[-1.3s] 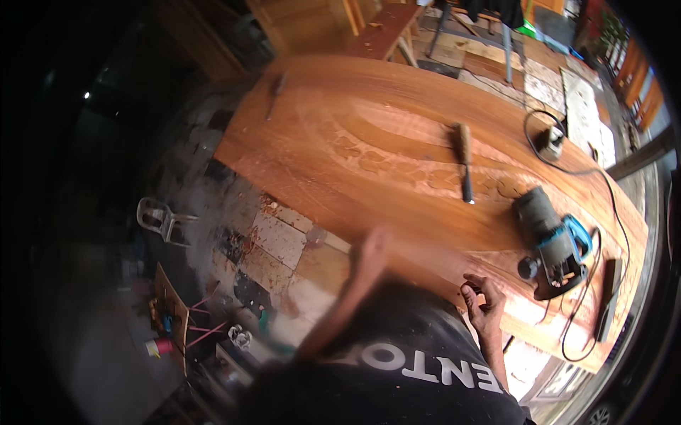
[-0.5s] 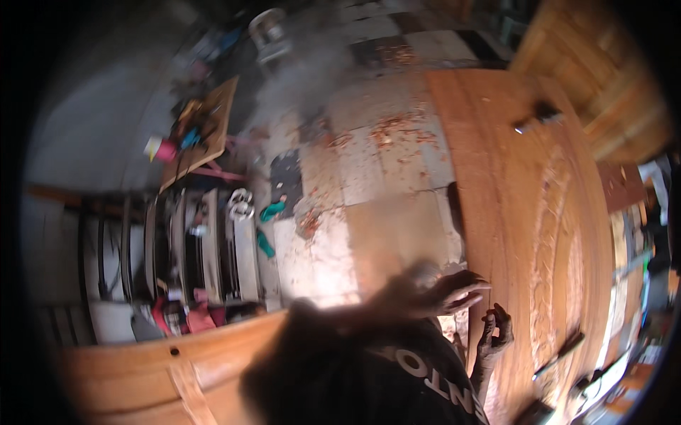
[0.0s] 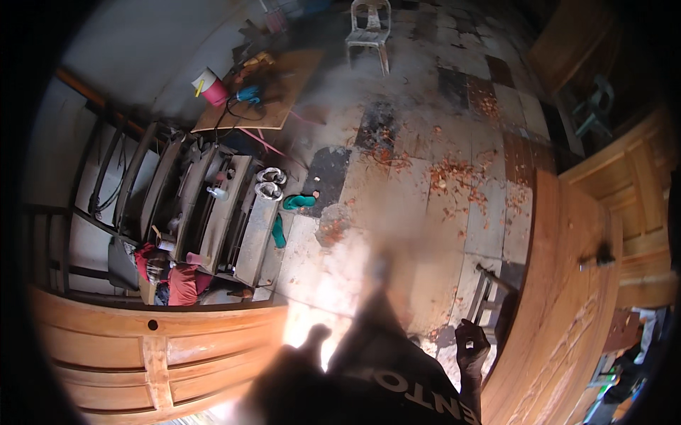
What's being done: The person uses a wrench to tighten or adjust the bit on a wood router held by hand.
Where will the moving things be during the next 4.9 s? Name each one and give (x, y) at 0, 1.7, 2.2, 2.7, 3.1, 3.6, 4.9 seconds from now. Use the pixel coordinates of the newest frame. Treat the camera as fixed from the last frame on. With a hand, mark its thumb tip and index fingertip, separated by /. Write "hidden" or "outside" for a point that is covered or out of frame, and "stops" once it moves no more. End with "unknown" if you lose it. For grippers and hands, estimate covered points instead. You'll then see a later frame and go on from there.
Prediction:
silver adjustable wrench: hidden (289, 83) (280, 76) (296, 59) (293, 63) (300, 84) (302, 363)
left hand: (334, 331)/(326, 331) (281, 86)/(280, 83) (268, 85)/(267, 78) (272, 87)/(270, 78) (271, 79)/(270, 82) (300, 109)/(295, 114) outside
right hand: (458, 330)/(462, 323) (295, 86)/(293, 78) (288, 78)/(288, 73) (306, 51)/(311, 53) (309, 51)/(314, 54) (311, 62)/(302, 76) (297, 370)/(305, 366)

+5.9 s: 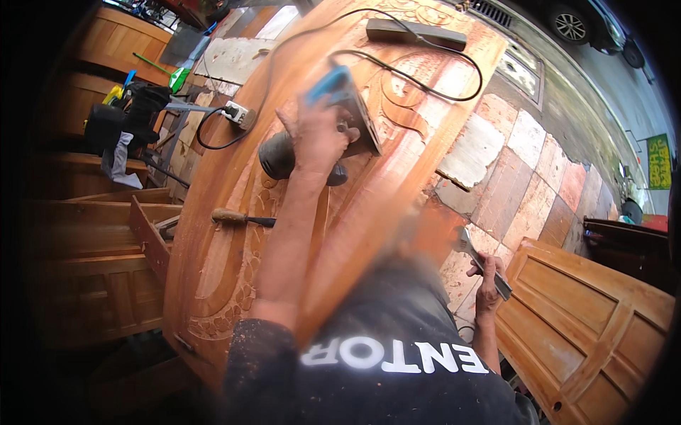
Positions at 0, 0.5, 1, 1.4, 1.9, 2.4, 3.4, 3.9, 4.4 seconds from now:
silver adjustable wrench: (484, 263) (477, 253) (479, 244) (477, 235) (433, 211) (355, 142) (348, 119) (333, 79) (322, 96)
left hand: (351, 137)/(343, 118) (355, 132)/(348, 119) (351, 135)/(343, 118) (335, 131)/(332, 109) (342, 134)/(335, 107) (349, 129)/(339, 105) (350, 129)/(335, 98) (349, 132)/(330, 90) (349, 130)/(334, 97)
right hand: (491, 259)/(479, 256) (488, 246)/(473, 244) (498, 244)/(481, 238) (500, 236)/(478, 230) (457, 247)/(440, 214) (337, 142)/(344, 139) (326, 112)/(346, 121) (313, 70)/(331, 75) (298, 89)/(305, 84)

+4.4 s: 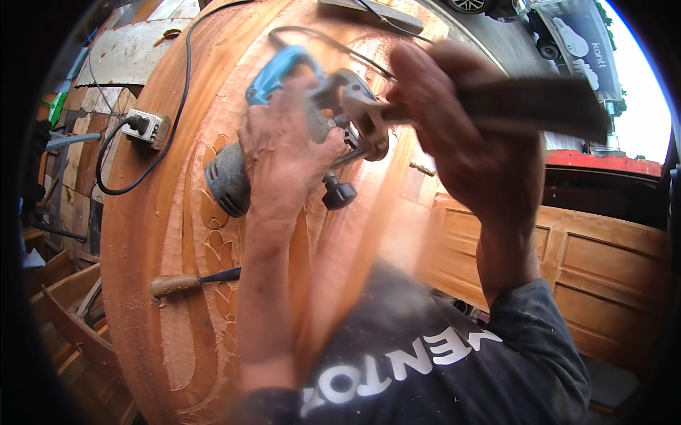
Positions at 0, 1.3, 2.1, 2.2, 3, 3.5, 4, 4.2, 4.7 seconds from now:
silver adjustable wrench: (447, 109) (397, 126) (381, 158) (381, 160) (328, 55) (324, 43) (446, 137) (447, 148) (386, 156)
left hand: (335, 132)/(315, 87) (333, 131)/(319, 85) (336, 132)/(321, 83) (338, 133)/(322, 83) (338, 137)/(304, 61) (339, 134)/(282, 47) (337, 131)/(327, 95) (334, 136)/(324, 120) (333, 131)/(321, 93)
right hand: (390, 83)/(378, 71) (366, 116)/(378, 125) (354, 155)/(371, 156) (355, 152)/(373, 158) (293, 40)/(320, 52) (291, 0)/(311, 24) (437, 89)/(429, 124) (425, 110)/(421, 136) (352, 145)/(380, 158)

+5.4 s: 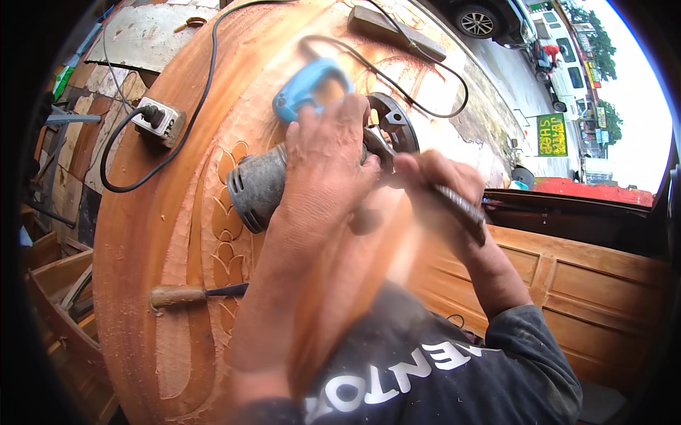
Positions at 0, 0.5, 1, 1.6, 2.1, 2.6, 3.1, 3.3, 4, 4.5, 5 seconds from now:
silver adjustable wrench: (417, 178) (370, 73) (413, 117) (417, 200) (418, 176) (422, 183) (368, 74) (357, 71) (353, 72) (345, 67) (352, 67)
left hand: (369, 155)/(361, 110) (364, 156)/(359, 98) (360, 155)/(349, 91) (362, 154)/(351, 78) (362, 152)/(356, 80) (365, 155)/(356, 80) (367, 159)/(356, 87) (363, 158)/(350, 81) (364, 155)/(358, 94) (369, 155)/(355, 94) (369, 156)/(333, 60)
right hand: (389, 164)/(411, 179) (335, 62)/(364, 81) (364, 79)/(391, 99) (399, 205)/(410, 204) (393, 166)/(416, 180) (393, 160)/(419, 183) (334, 60)/(351, 78) (324, 53)/(341, 67) (325, 56)/(343, 72) (312, 50)/(335, 68) (322, 41)/(341, 59)

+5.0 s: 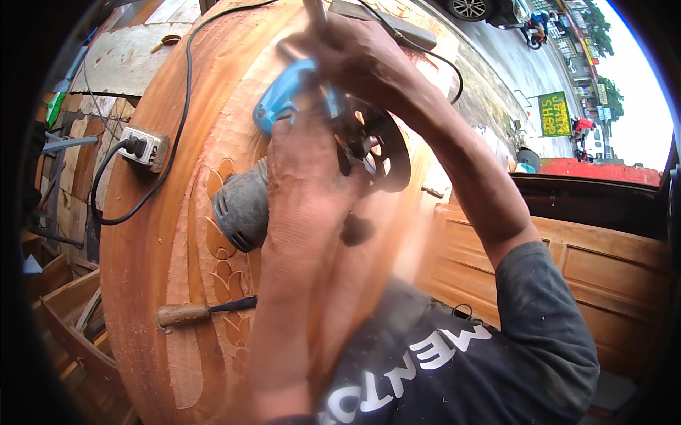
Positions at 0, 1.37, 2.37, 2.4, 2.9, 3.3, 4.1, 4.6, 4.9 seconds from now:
silver adjustable wrench: (331, 69) (444, 156) (398, 175) (399, 175) (408, 171) (358, 130) (349, 107) (328, 77) (346, 96)
left hand: (358, 163)/(306, 66) (357, 164)/(306, 70) (353, 163)/(321, 77) (353, 163)/(321, 77) (351, 158)/(321, 77) (352, 156)/(342, 114) (351, 159)/(320, 79) (358, 159)/(334, 82) (349, 163)/(322, 91)
right hand: (294, 46)/(319, 61) (483, 122)/(450, 118) (368, 170)/(380, 170) (368, 165)/(381, 167) (444, 116)/(396, 140) (336, 11)/(329, 66) outside/(298, 23) outside/(278, 23) outside/(310, 55)

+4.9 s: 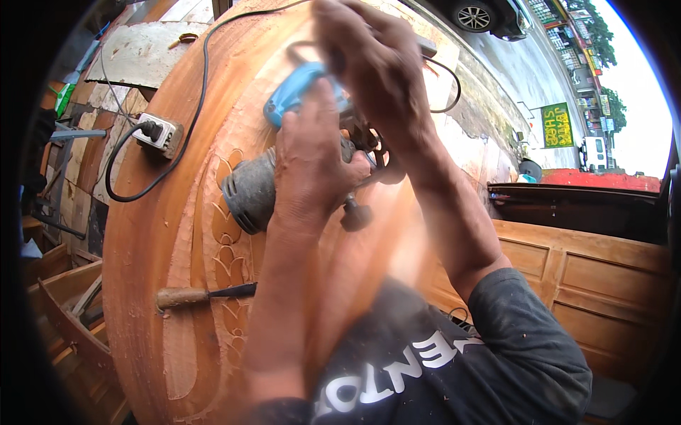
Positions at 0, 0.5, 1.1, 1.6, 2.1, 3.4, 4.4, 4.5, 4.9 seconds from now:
silver adjustable wrench: (346, 90) (468, 45) (403, 113) (413, 143) hidden hidden (423, 114) (426, 110) (491, 162)
right hand: (318, 5)/(315, 54) outside/(553, 11) (450, 123)/(448, 126) (419, 160)/(425, 155) (378, 141)/(370, 128) (367, 147)/(369, 132) (447, 123)/(450, 119) (449, 100)/(439, 99) (536, 214)/(516, 192)

